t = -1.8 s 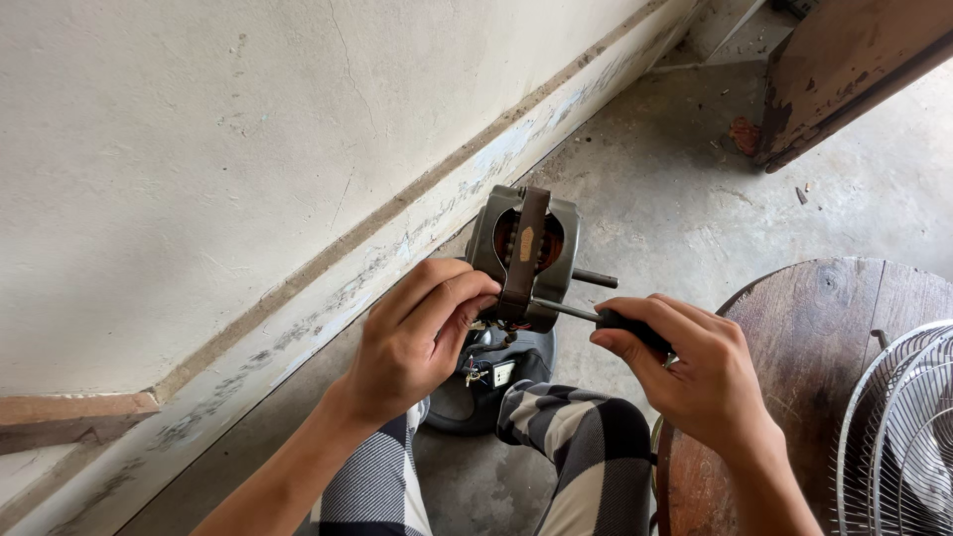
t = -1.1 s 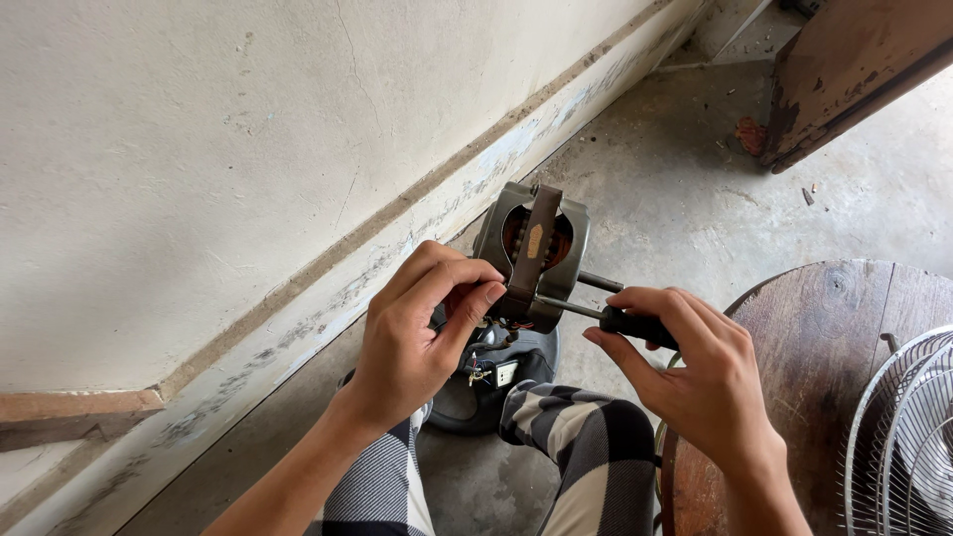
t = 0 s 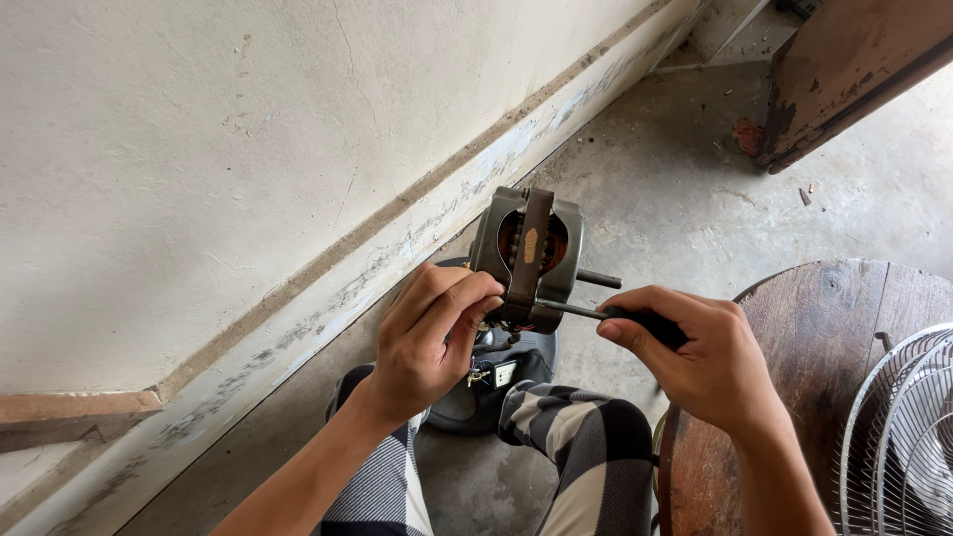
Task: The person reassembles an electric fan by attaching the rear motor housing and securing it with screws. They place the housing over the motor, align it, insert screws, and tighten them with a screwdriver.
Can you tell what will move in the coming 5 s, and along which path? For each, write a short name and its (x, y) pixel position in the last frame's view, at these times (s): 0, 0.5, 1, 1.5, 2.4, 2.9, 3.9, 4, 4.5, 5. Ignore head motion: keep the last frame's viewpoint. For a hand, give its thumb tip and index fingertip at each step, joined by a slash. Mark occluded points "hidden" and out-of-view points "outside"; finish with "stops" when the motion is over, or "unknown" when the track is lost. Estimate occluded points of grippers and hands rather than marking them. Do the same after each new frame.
left hand: (499, 298)/(498, 283) (497, 298)/(497, 282) (497, 302)/(496, 287) (500, 303)/(501, 288) (497, 309)/(500, 291) (522, 327)/(475, 249) (524, 319)/(501, 258) (524, 321)/(502, 258) (520, 315)/(508, 286) (518, 311)/(508, 302)
right hand: (607, 327)/(606, 311) (606, 320)/(605, 322) (601, 336)/(614, 303) (603, 337)/(612, 305) (611, 324)/(610, 321) (594, 329)/(610, 296) (606, 329)/(603, 301) (610, 326)/(604, 303) (595, 345)/(605, 297) (601, 333)/(610, 301)

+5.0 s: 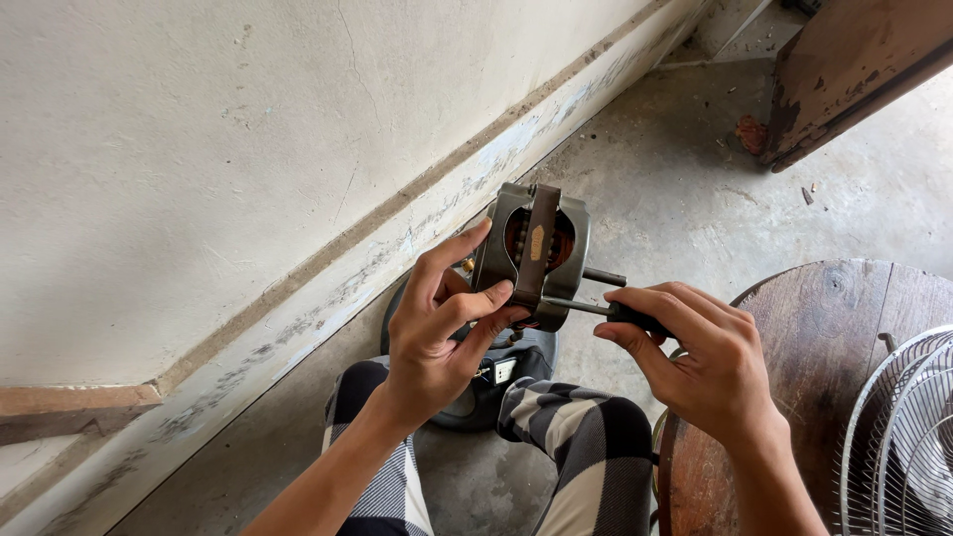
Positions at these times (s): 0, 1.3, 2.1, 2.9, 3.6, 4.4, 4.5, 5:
left hand: (520, 308)/(510, 298) (516, 308)/(506, 294) (518, 306)/(506, 299) (517, 309)/(506, 304) (521, 314)/(511, 306) (518, 313)/(505, 278) stops
right hand: (603, 330)/(612, 299) (602, 334)/(623, 297) (611, 328)/(613, 301) (613, 324)/(607, 313) (614, 314)/(610, 333) (596, 333)/(601, 298) (599, 330)/(606, 299) (607, 319)/(606, 302)

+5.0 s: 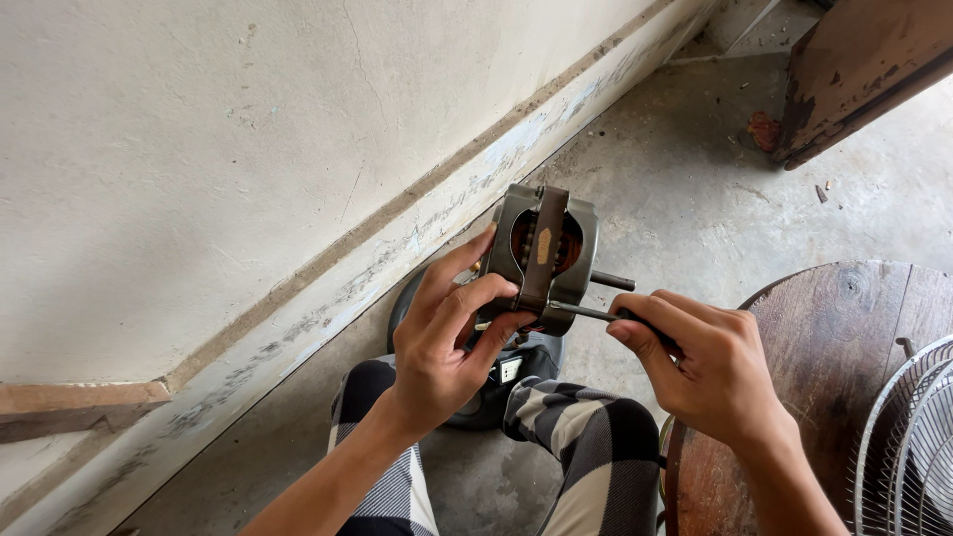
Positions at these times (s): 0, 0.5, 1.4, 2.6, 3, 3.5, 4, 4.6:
black-handled screwdriver: (621, 317) (620, 322) (619, 335) (609, 481) (629, 448) (638, 339) (633, 338) (572, 365)
grey metal fan motor: (542, 259) (541, 260) (544, 261) (550, 292) (550, 292) (539, 270) (534, 253) (533, 246)
left hand: (524, 313)/(511, 285) (527, 318)/(510, 288) (528, 320)/(511, 287) (552, 474)/(551, 469) (560, 419)/(537, 398) (567, 366)/(534, 319) (542, 339)/(512, 309) (483, 304)/(470, 288)
right hand: (615, 323)/(615, 306) (614, 315)/(617, 345) (613, 330)/(595, 347) (601, 483)/(584, 465) (604, 458)/(600, 441) (610, 330)/(631, 300) (606, 323)/(608, 305) (541, 360)/(545, 348)

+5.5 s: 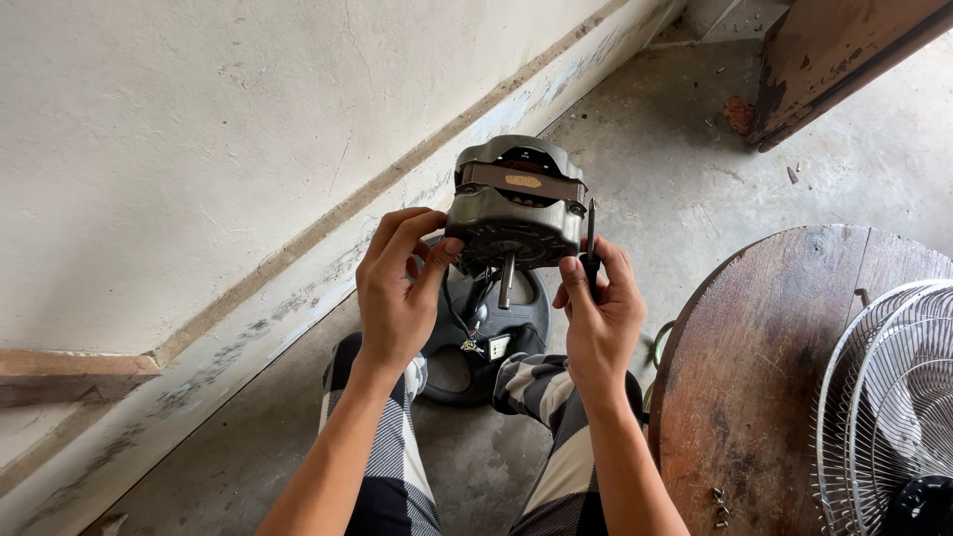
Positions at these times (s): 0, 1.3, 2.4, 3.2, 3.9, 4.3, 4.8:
black-handled screwdriver: (590, 258) (730, 531) outside outside stops
grey metal fan motor: (517, 203) (525, 220) stops
left hand: (460, 241)/(452, 223) (697, 525)/(687, 512) outside outside outside outside outside
right hand: (567, 263)/(573, 238) outside/(742, 522) outside outside outside outside outside

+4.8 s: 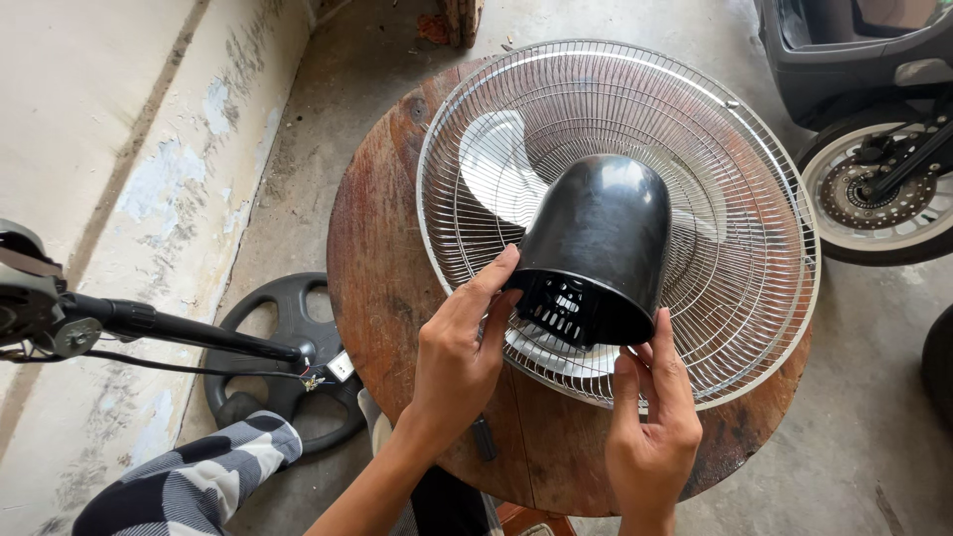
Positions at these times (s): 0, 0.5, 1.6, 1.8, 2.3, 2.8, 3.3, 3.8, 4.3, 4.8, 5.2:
grey metal fan motor: (22, 289) (22, 289) (22, 289) (22, 289) (22, 289) (22, 289) (22, 289) (16, 287) (33, 297) (72, 294) (98, 291)
black dome-shaped motor housing: (596, 246) (530, 242) (57, 301) (46, 286) (135, 142) (60, 96) outside outside outside outside outside
left hand: (513, 299)/(511, 251) (423, 316)/(413, 279) outside outside outside outside outside outside outside outside outside
right hand: (623, 361)/(663, 313) (573, 387)/(622, 328) (198, 367)/(210, 270) (177, 334)/(183, 243) (151, 229)/(174, 149) (90, 178)/(98, 92) (20, 211)/outside (56, 236)/outside (66, 259)/(45, 193) outside/(9, 191) (3, 285)/(40, 192)

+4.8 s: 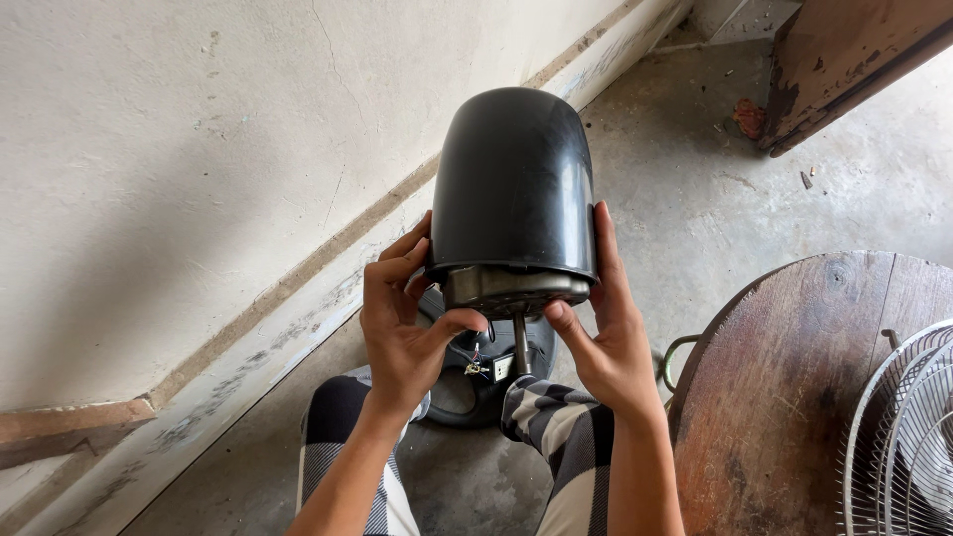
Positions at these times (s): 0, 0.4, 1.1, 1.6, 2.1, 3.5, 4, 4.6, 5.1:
grey metal fan motor: (515, 283) (519, 285) (520, 280) (523, 274) (518, 282) (512, 310) stops
black dome-shaped motor housing: (514, 186) (512, 190) (503, 179) (506, 174) (501, 167) (502, 207) (510, 199) (509, 205) (507, 209)
left hand: (485, 322)/(429, 249) (467, 353)/(429, 252) (461, 311)/(420, 235) (435, 277)/(432, 226) (430, 271)/(415, 224) (461, 311)/(430, 275) (504, 321)/(441, 228) (493, 326)/(439, 250) (485, 326)/(442, 263)
right hand: (539, 308)/(604, 213) (554, 296)/(600, 213) (610, 254)/(596, 203) (606, 254)/(598, 201) (603, 257)/(597, 201) (605, 290)/(597, 229) (606, 298)/(599, 241) (596, 309)/(604, 246) (560, 308)/(602, 242)

